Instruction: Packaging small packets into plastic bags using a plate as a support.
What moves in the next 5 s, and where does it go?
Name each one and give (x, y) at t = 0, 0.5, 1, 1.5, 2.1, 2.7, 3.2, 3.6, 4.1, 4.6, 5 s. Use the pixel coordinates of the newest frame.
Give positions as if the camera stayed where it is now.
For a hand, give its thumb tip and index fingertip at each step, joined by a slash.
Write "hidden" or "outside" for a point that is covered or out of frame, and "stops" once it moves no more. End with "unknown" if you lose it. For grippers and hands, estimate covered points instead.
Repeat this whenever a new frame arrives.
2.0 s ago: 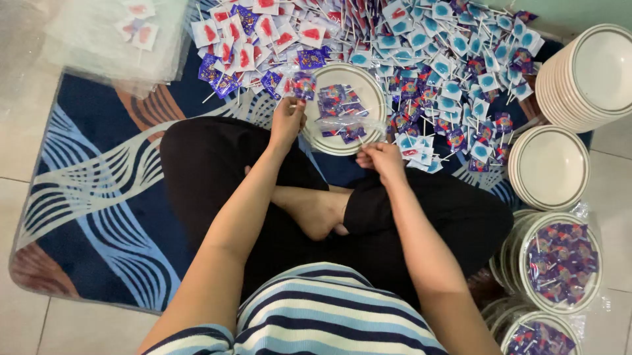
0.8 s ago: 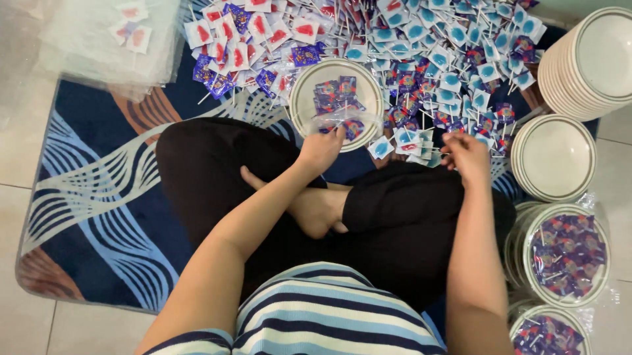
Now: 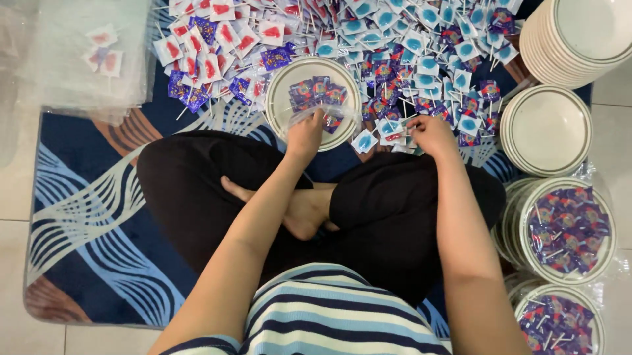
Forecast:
purple wrapped lollipop: (425, 108) (423, 106) (368, 113) (328, 97) hidden hidden hidden hidden hidden hidden hidden
purple wrapped lollipop: hidden hidden hidden hidden hidden (387, 97) (397, 80) (367, 107) (338, 128) (330, 96) (326, 93)
purple wrapped lollipop: hidden hidden hidden hidden hidden hidden hidden (295, 54) (248, 90) (244, 86) (248, 83)
left hand: (322, 122)/(319, 120) (329, 137)/(319, 133) (295, 137)/(276, 130) (290, 132)/(279, 130) (292, 119)/(279, 126) (311, 81)/(309, 77) (323, 57)/(325, 50) (296, 60)/(285, 36) (237, 88)/(230, 84) (242, 96)/(235, 90) (248, 92)/(247, 91)
right hand: (409, 133)/(406, 128) (409, 126)/(409, 124) (393, 126)/(392, 121) (322, 124)/(322, 127) (363, 121)/(365, 118) (397, 113)/(398, 114) (406, 101)/(406, 107) (383, 117)/(383, 121) (361, 148)/(359, 145) (318, 124)/(322, 126) (312, 119)/(316, 127)

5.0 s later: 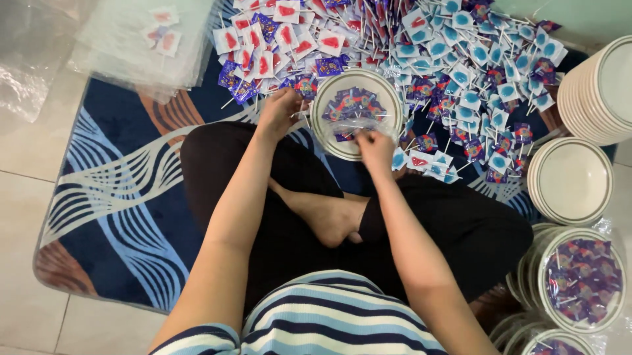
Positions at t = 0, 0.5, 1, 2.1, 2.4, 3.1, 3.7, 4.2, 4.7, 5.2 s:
purple wrapped lollipop: (305, 89) (325, 105) (338, 139) hidden hidden hidden hidden hidden hidden hidden
purple wrapped lollipop: hidden hidden hidden hidden (432, 135) (469, 112) (466, 112) (420, 133) (365, 136) (367, 136)
purple wrapped lollipop: hidden hidden hidden hidden hidden (422, 92) (372, 39) (321, 71) (316, 89) (345, 105)
left hand: (303, 96)/(302, 96) (322, 115)/(317, 112) (308, 89)/(309, 95) (303, 98)/(301, 97) (315, 95)/(315, 92) (405, 89)/(428, 73) (362, 57)/(369, 59) (311, 98)/(310, 93) (300, 110)/(304, 103) (322, 119)/(325, 113)
right hand: (356, 133)/(356, 141) (331, 126)/(328, 124) (355, 149)/(358, 142) (394, 144)/(404, 152) (429, 151)/(429, 155) (463, 138)/(463, 135) (460, 139)/(461, 137) (431, 155)/(430, 150) (376, 149)/(379, 145) (375, 146)/(376, 142)

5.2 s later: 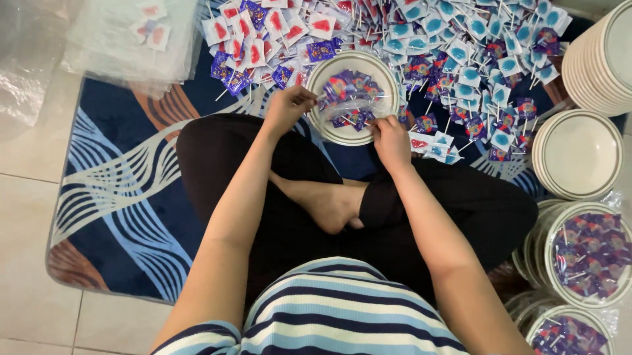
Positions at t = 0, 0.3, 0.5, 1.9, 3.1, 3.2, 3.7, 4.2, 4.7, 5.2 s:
purple wrapped lollipop: hidden hidden hidden (402, 135) (401, 121) (403, 122) (424, 105) (369, 92) (369, 91) hidden
left hand: (313, 103)/(316, 96) (339, 127)/(335, 128) (345, 123)/(343, 125) (331, 124)/(322, 115) (302, 91)/(304, 90) (305, 93)/(305, 92) (312, 99)/(310, 98) (329, 123)/(327, 111) (330, 120)/(328, 110) (334, 118)/(328, 109)
right hand: (370, 129)/(371, 124) (391, 123)/(390, 119) (424, 122)/(423, 116) (430, 132)/(432, 128) (388, 136)/(395, 142) (389, 142)/(394, 143) (414, 130)/(413, 133) (351, 134)/(351, 133) (360, 116)/(362, 116) (427, 100)/(425, 98)

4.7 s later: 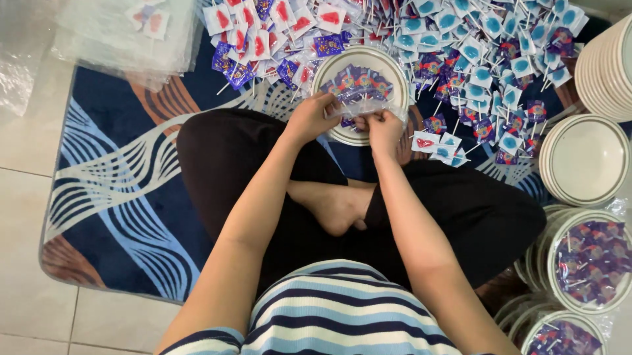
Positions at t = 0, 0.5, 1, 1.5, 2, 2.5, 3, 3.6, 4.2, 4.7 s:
purple wrapped lollipop: hidden (449, 88) (426, 103) (374, 121) (368, 57) stops
purple wrapped lollipop: hidden hidden hidden hidden hidden hidden (444, 91) (439, 88) (360, 122) (347, 89)
right hand: (370, 114)/(371, 114) (440, 100)/(437, 98) (436, 91)/(438, 91) (378, 145)/(379, 146) (369, 110)/(373, 108) (375, 111)/(380, 111) (439, 108)/(445, 118) (432, 108)/(437, 110) (370, 143)/(370, 141) (354, 108)/(356, 117)

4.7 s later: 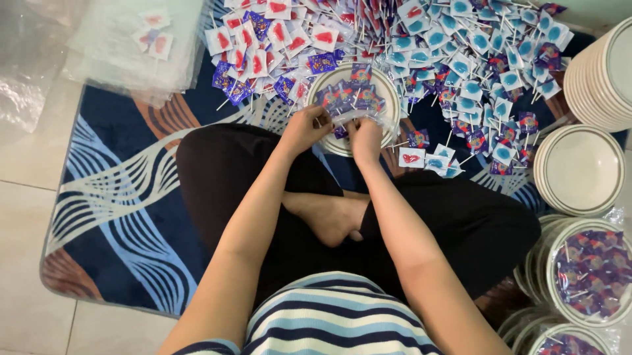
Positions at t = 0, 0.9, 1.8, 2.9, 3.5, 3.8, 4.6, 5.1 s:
purple wrapped lollipop: hidden (439, 97) (351, 121) hidden hidden hidden hidden hidden
purple wrapped lollipop: hidden hidden hidden (455, 108) (459, 111) (393, 138) (352, 131) hidden
left hand: (333, 128)/(327, 122) (331, 125)/(324, 121) (333, 127)/(330, 123) (332, 126)/(325, 122) (330, 126)/(323, 122) (332, 125)/(325, 122) (321, 115)/(313, 119) (326, 121)/(312, 120)
right hand: (348, 122)/(351, 130) (432, 104)/(432, 109) (359, 144)/(359, 145) (455, 121)/(465, 110) (449, 108)/(453, 107) (421, 121)/(426, 124) (354, 142)/(361, 142) (425, 115)/(428, 125)

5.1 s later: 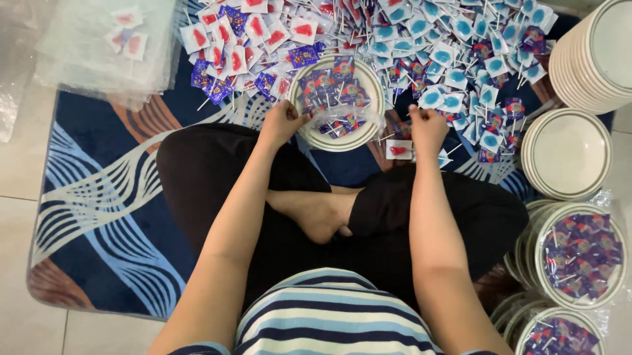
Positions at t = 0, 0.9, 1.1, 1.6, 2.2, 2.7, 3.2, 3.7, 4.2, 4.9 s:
purple wrapped lollipop: hidden (391, 120) (390, 122) (343, 148) (334, 114) hidden hidden hidden hidden hidden
purple wrapped lollipop: hidden hidden hidden (394, 128) (394, 128) (390, 124) (389, 121) (348, 135) (352, 114) hidden
left hand: (310, 117)/(295, 117) (309, 118)/(299, 120) (312, 124)/(300, 121) (316, 121)/(301, 122) (313, 130)/(306, 119) (315, 127)/(305, 121) (315, 127)/(304, 120) (315, 125)/(306, 121) (317, 133)/(310, 124) (317, 137)/(309, 128)
right hand: (410, 106)/(413, 117) (399, 121)/(409, 124) (406, 118)/(410, 119) (357, 164)/(357, 164) (345, 121)/(348, 119) (386, 129)/(386, 128) (376, 135)/(383, 139) (352, 163)/(353, 158) (356, 128)/(357, 124) (408, 112)/(410, 102)

